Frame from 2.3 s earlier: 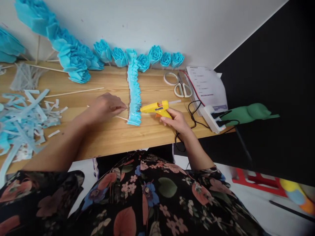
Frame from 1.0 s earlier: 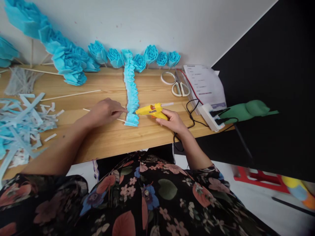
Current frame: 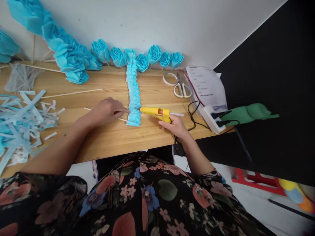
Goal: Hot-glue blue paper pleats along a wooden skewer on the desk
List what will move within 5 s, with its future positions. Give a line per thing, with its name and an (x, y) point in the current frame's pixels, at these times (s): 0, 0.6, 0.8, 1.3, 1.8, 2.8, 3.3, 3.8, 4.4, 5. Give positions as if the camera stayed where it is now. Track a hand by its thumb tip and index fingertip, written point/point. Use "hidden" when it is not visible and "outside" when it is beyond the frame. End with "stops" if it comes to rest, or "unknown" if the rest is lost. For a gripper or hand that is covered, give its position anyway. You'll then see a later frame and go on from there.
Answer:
yellow hot glue gun: (158, 113) (155, 111) (155, 111) (155, 110) (155, 110) (159, 109) (156, 112) (154, 113) (156, 112) (152, 115)

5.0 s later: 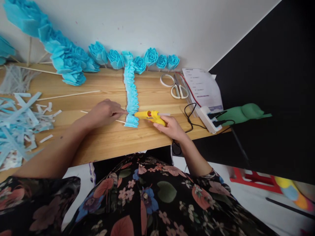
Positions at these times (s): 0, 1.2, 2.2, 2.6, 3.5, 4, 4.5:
yellow hot glue gun: (150, 116) (150, 119) (153, 114) (154, 111) (151, 114) (151, 115) (149, 118)

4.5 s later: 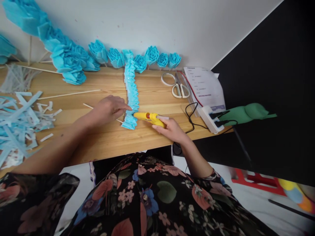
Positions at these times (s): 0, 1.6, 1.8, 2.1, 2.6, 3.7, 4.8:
yellow hot glue gun: (150, 117) (174, 108) (177, 107) (175, 105) (163, 110) (161, 65) (153, 85)
left hand: (125, 108)/(130, 112) (129, 104)/(135, 112) (128, 101)/(130, 101) (117, 95)/(111, 98) (119, 105)/(113, 109) (116, 106)/(110, 112) (116, 108)/(109, 113)
right hand: (150, 127)/(147, 121) (173, 118)/(169, 116) (174, 118)/(171, 116) (173, 114)/(170, 113) (162, 119)/(158, 117) (159, 74)/(156, 75) (156, 91)/(151, 93)

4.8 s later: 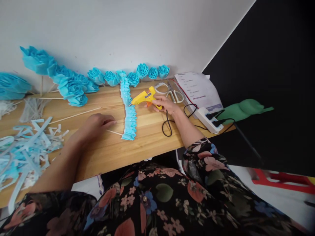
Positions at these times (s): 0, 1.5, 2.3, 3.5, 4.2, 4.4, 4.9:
yellow hot glue gun: (146, 97) (142, 116) stops
left hand: (116, 122)/(111, 127) (115, 130)/(114, 134) stops
right hand: (149, 102)/(147, 104) (148, 122)/(145, 122) (148, 122)/(146, 123) (147, 122)/(144, 122) (148, 122)/(145, 122) stops

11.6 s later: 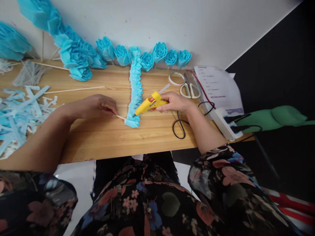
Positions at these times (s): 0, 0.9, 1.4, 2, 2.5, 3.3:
yellow hot glue gun: (151, 102) (154, 95) (154, 94) (150, 98) stops
left hand: (118, 114)/(117, 118) (115, 113)/(113, 118) (111, 111)/(110, 113) stops
right hand: (154, 112)/(149, 108) (156, 104)/(153, 102) (157, 103)/(154, 101) (153, 108)/(148, 103) stops

